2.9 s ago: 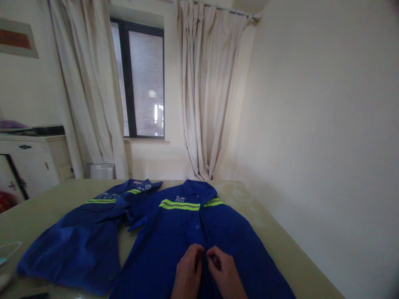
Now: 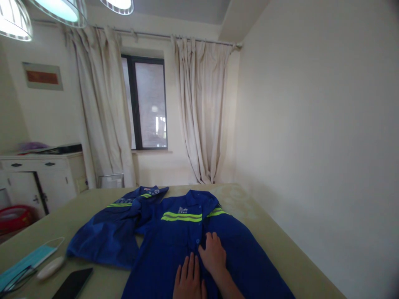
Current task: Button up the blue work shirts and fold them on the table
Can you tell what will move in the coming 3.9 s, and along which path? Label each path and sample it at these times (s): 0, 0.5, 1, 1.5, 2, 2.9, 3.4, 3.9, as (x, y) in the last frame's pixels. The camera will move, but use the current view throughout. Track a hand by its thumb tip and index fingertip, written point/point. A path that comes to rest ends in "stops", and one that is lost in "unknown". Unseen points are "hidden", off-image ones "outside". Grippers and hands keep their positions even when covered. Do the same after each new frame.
blue work shirt with reflective stripes: (199, 248) (203, 242) (200, 239) (201, 238) (201, 239) (201, 239) (202, 239) (203, 248)
left hand: (198, 278)/(199, 257) (197, 245)/(200, 244) (198, 242)/(202, 246) (201, 238)/(205, 244) (202, 239)/(203, 240) (196, 244)/(204, 243) (198, 242)/(204, 245) (197, 244)/(197, 230)
right hand: (204, 245)/(205, 237) (209, 240)/(207, 239) (204, 240)/(201, 245) (206, 242)/(202, 244) (206, 241)/(202, 244) (207, 243)/(203, 244) (209, 243)/(204, 243) (216, 242)/(208, 231)

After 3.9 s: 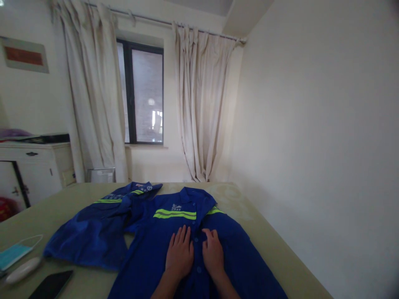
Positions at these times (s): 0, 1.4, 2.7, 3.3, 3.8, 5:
blue work shirt with reflective stripes: (196, 248) (197, 251) (197, 251) (197, 251) (197, 251) (197, 258)
left hand: (189, 244)/(190, 229) (192, 244)/(195, 243) (194, 239)/(198, 241) (198, 237)/(199, 241) (196, 237)/(199, 241) (193, 241)/(195, 230)
right hand: (209, 242)/(202, 231) (202, 237)/(200, 237) (200, 236)/(195, 240) (203, 241)/(197, 241) (202, 239)/(197, 241) (204, 240)/(201, 230)

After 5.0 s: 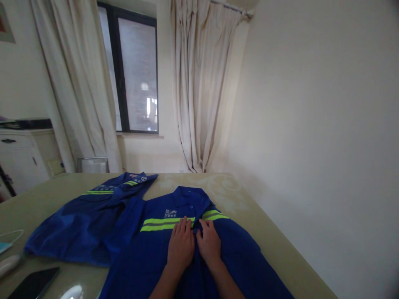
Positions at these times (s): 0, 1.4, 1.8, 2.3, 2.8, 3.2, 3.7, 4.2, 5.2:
blue work shirt with reflective stripes: (194, 248) (192, 248) (190, 248) (190, 255) stops
left hand: (189, 232)/(191, 220) (188, 225)/(192, 223) (190, 221)/(194, 222) (191, 220)/(193, 218) (191, 219)/(192, 215) (189, 219)/(192, 215) (189, 222)/(193, 217) (189, 219)/(192, 216) (189, 217)/(193, 218)
right hand: (201, 231)/(198, 220) (199, 221)/(198, 219) (197, 222)/(194, 221) (196, 218)/(191, 222) (195, 221)/(190, 221) (195, 222)/(190, 221) (195, 222)/(191, 220) (194, 222)/(191, 218) (195, 219)/(193, 221)

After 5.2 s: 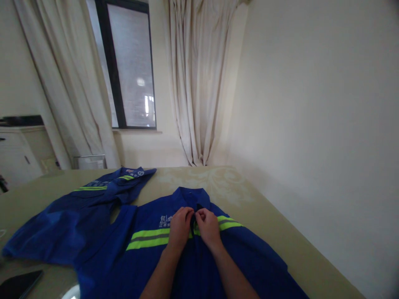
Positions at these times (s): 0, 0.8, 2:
blue work shirt with reflective stripes: (192, 252) (192, 252) (189, 244)
left hand: (191, 211)/(194, 212) (187, 212)/(189, 202) (184, 214)/(191, 206)
right hand: (197, 212)/(195, 215) (199, 215)/(196, 206) unknown

